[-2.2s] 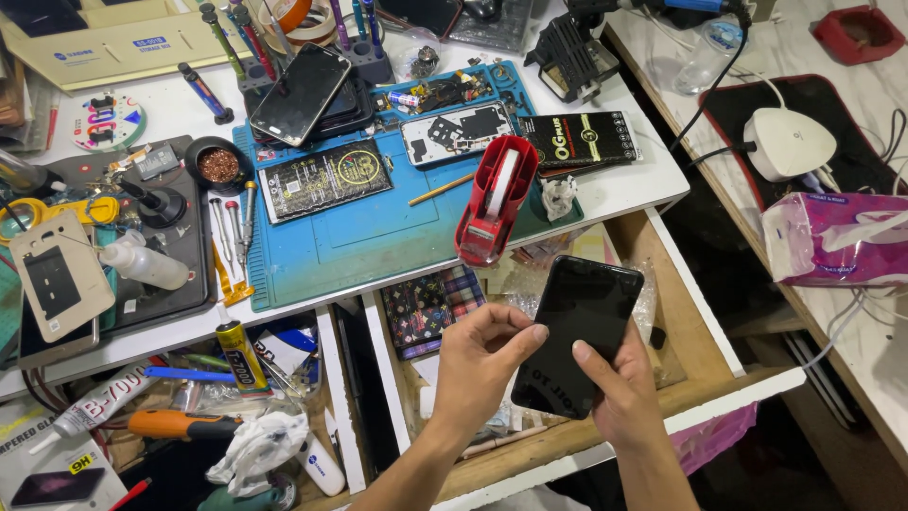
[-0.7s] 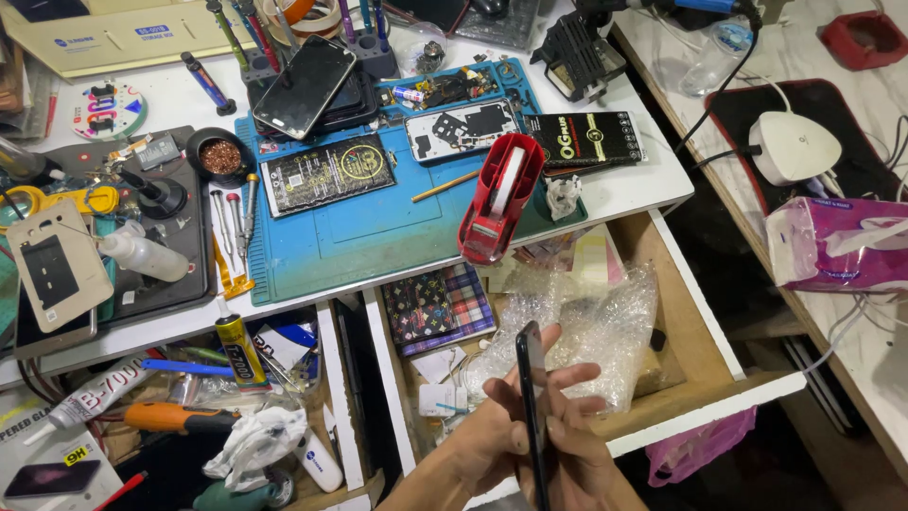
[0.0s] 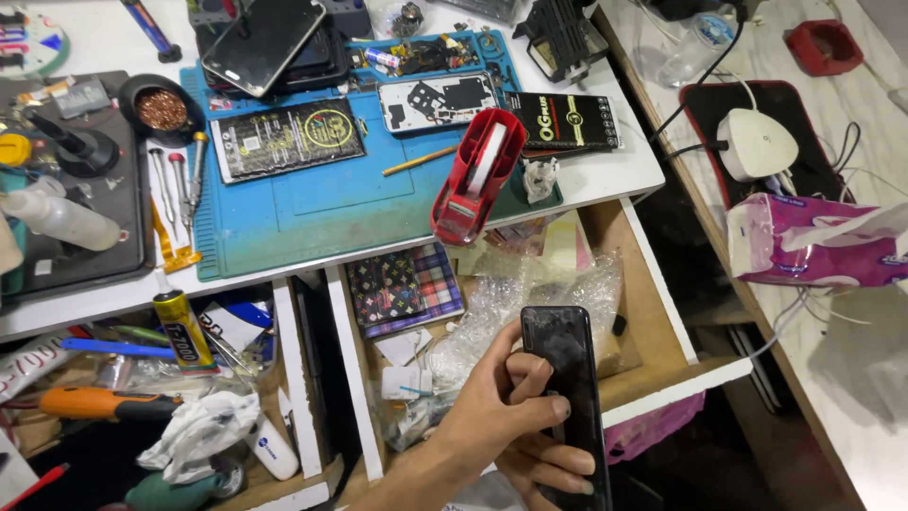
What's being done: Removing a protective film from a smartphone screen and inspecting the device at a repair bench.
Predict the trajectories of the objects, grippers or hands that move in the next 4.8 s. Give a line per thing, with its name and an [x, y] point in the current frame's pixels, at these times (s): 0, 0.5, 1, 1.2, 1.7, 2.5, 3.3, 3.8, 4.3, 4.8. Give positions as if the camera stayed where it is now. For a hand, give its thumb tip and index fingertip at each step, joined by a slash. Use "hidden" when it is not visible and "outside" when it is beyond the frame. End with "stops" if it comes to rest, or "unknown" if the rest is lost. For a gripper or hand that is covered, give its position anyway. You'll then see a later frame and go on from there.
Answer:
black smartphone: [566, 405] [556, 414] [543, 427] [565, 395] [543, 368] [556, 387] [550, 375] [545, 387] [537, 391] [559, 369]
left hand: [564, 402]/[535, 324] [551, 395]/[532, 308] [515, 393]/[532, 341] [508, 383]/[497, 357] [507, 402]/[471, 391] [541, 382]/[537, 391] [543, 368]/[541, 360] [541, 356]/[544, 354] [529, 349]/[532, 352] [480, 338]/[464, 277]
right hand: [536, 393]/[528, 398] [538, 405]/[573, 488] unknown

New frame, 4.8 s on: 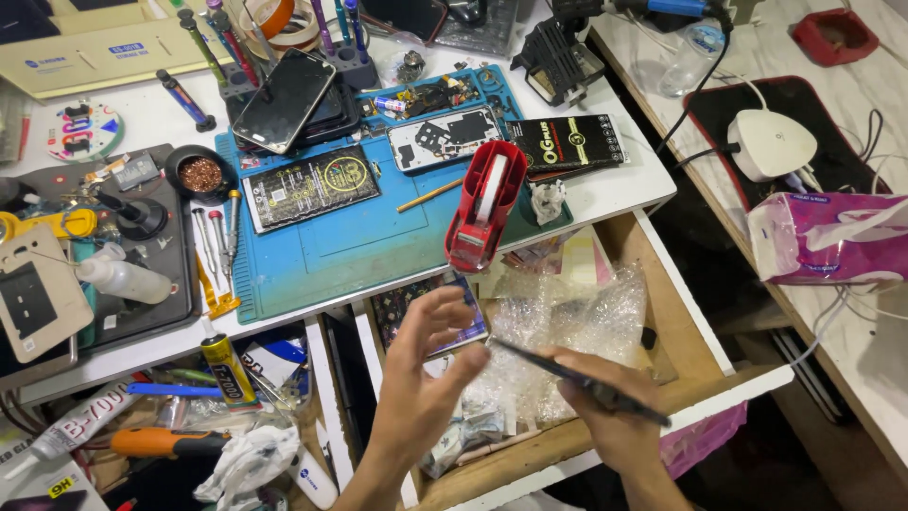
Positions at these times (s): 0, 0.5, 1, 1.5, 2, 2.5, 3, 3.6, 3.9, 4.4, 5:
black smartphone: [579, 380] [532, 370] [525, 361] [525, 373] [538, 381] [568, 359] [577, 356] [569, 355] [563, 361] [537, 393] [518, 279]
left hand: [492, 353]/[476, 297] [509, 374]/[514, 390] [498, 359]/[463, 391] [497, 372]/[486, 362] [457, 294]/[471, 270] [482, 216]/[478, 240] [469, 230]/[463, 257] [460, 242]/[458, 263] [459, 247]/[457, 263] [467, 308]/[455, 259] [488, 342]/[370, 292]
right hand: [560, 393]/[557, 367] [532, 383]/[533, 389] [534, 358]/[527, 324] [531, 367]/[527, 323] [547, 367]/[541, 317] [575, 344]/[569, 319] [585, 340]/[577, 307] [576, 337]/[570, 309] [568, 341]/[561, 311] [537, 376]/[530, 327] [603, 349]/[545, 278]

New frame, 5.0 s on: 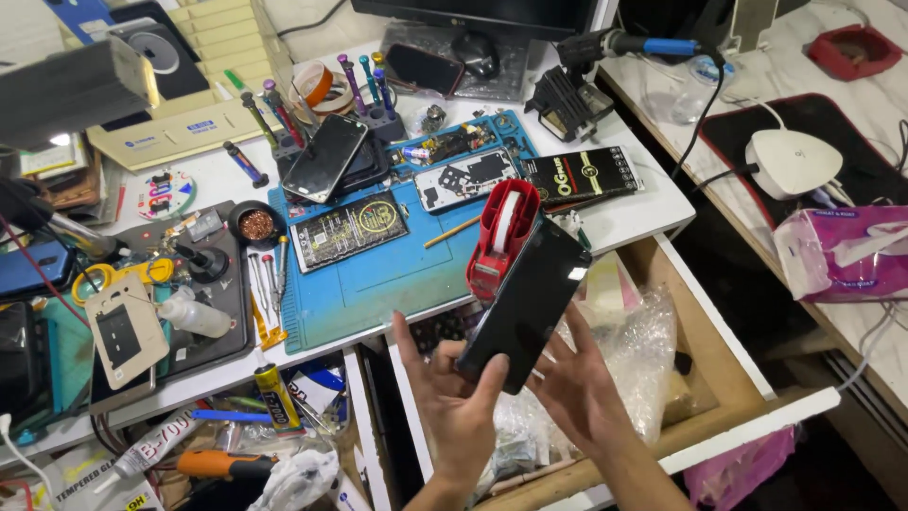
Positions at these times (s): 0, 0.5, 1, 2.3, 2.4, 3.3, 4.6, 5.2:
black smartphone: [525, 304] [575, 370] [591, 384] [572, 390] [574, 397] [589, 399] [554, 371] [554, 380]
small strip of clear tape: hidden [486, 388] hidden [509, 369] [516, 367] [538, 353] [514, 369] [517, 372]
left hand: [500, 363]/[393, 319] [497, 392]/[502, 390] [552, 436]/[476, 394] [505, 375]/[502, 378] [513, 375]/[504, 378] [535, 354]/[545, 350] [512, 367]/[512, 372] [514, 365]/[511, 373]
right hand: [606, 366]/[554, 303] [577, 374]/[569, 356] [595, 392]/[583, 364] [567, 397]/[553, 355] [570, 406]/[553, 361] [591, 407]/[582, 357] [637, 355]/[561, 334] [576, 380]/[567, 342]

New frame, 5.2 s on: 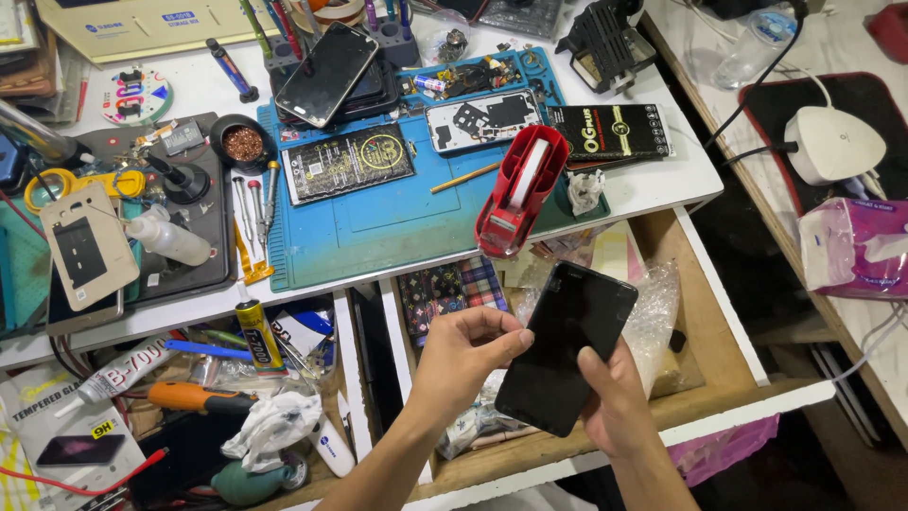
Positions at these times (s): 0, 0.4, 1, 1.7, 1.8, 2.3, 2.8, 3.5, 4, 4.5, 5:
black smartphone: [566, 348] [575, 346] [577, 344] [591, 344] [592, 345] [593, 341] [589, 345] [582, 361] [577, 388] [573, 376] [574, 343]
small strip of clear tape: [531, 336] [546, 343] [547, 337] [548, 345] [551, 349] [552, 348] [552, 349] [558, 360] [569, 386] hidden hidden
left hand: [529, 329]/[524, 337] [534, 336]/[541, 346] [539, 336]/[544, 335] [537, 336]/[545, 344] [539, 340]/[547, 350] [550, 345]/[545, 352] [549, 347]/[540, 351] [552, 357]/[550, 367] [558, 385]/[546, 358] [547, 375]/[554, 314] [541, 339]/[524, 283]
right hand: [590, 350]/[577, 309] [565, 351]/[579, 316] [569, 338]/[588, 308] [587, 344]/[586, 324] [586, 344]/[585, 327] [576, 341]/[605, 313] [570, 345]/[601, 316] [580, 365]/[583, 345] [579, 387]/[573, 346] [584, 362]/[569, 348] [566, 337]/[587, 303]

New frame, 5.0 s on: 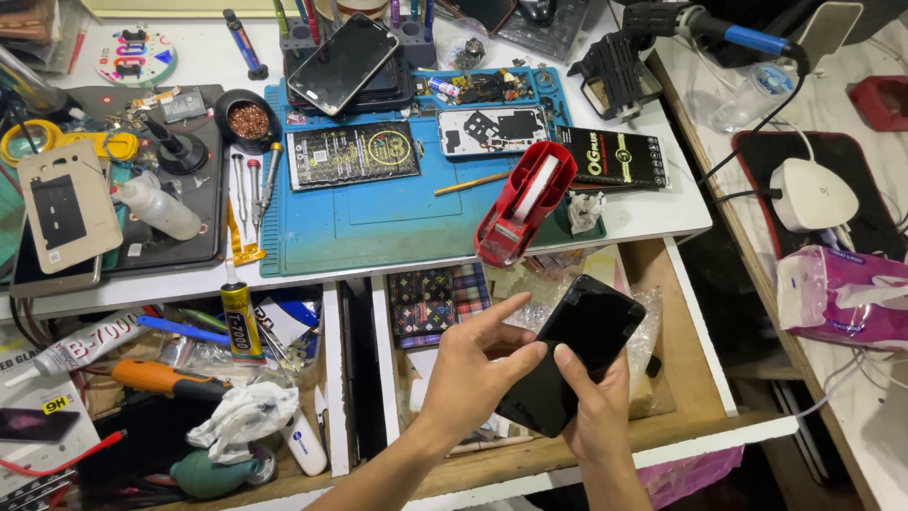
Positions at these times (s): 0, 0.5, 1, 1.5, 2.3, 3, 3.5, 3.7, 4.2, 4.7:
black smartphone: [570, 356] [567, 357] [604, 340] [636, 340] [636, 332] [628, 341] [615, 359] [615, 373] [649, 359] [665, 346]
small strip of clear tape: hidden hidden hidden hidden [507, 229] [492, 244] [548, 327] [558, 322] [546, 296] [501, 283]
left hand: [542, 349]/[529, 293] [540, 348]/[524, 276] [552, 360]/[526, 289] [515, 260]/[514, 254] [507, 221]/[497, 242] [490, 238]/[482, 252] [545, 330]/[535, 339] [559, 328]/[547, 334] [538, 303]/[563, 287] [508, 293]/[512, 284]
right hand: [562, 350]/[583, 319] [561, 350]/[577, 319] [624, 349]/[614, 320] [609, 356]/[629, 320] [616, 348]/[630, 309] [627, 371]/[617, 327] [611, 394]/[600, 339] [603, 409]/[594, 354] [640, 393]/[628, 355] [637, 364]/[670, 301]

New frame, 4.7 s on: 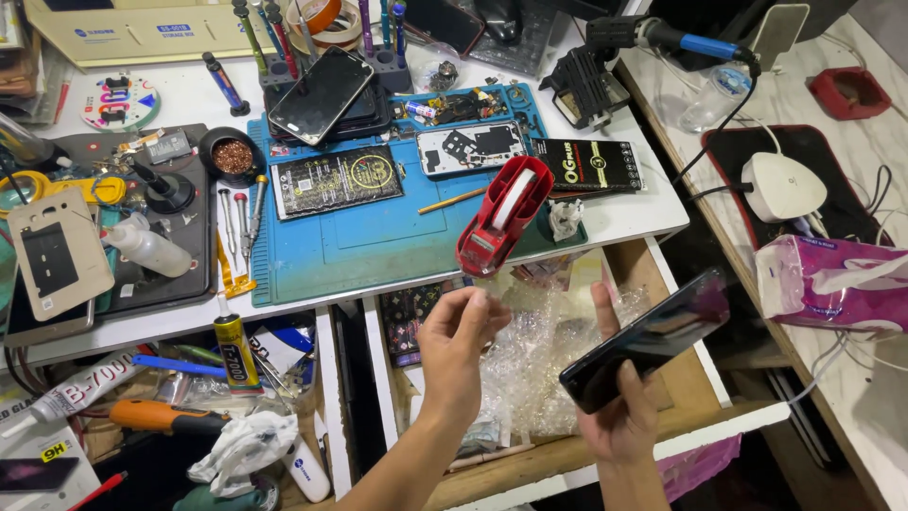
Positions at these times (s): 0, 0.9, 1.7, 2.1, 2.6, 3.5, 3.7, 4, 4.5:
black smartphone: [644, 341] [531, 377] [549, 379] [551, 382] [558, 395] stops
small strip of clear tape: [482, 292] hidden [519, 327] [521, 333] [512, 335] [525, 335] [527, 337] stops
left hand: [490, 301]/[494, 292] [563, 333]/[549, 185] [512, 326]/[512, 330] [511, 334]/[511, 336] [497, 328]/[501, 329] [518, 337]/[515, 337] [522, 340]/[512, 343] [527, 345]/[516, 347] [530, 342]/[519, 346]
right hand: [618, 360]/[646, 296] [661, 429]/[548, 370] [551, 364]/[554, 332] [551, 368]/[558, 332] [565, 367]/[545, 337] [555, 371]/[557, 334] [554, 374]/[558, 339] stops

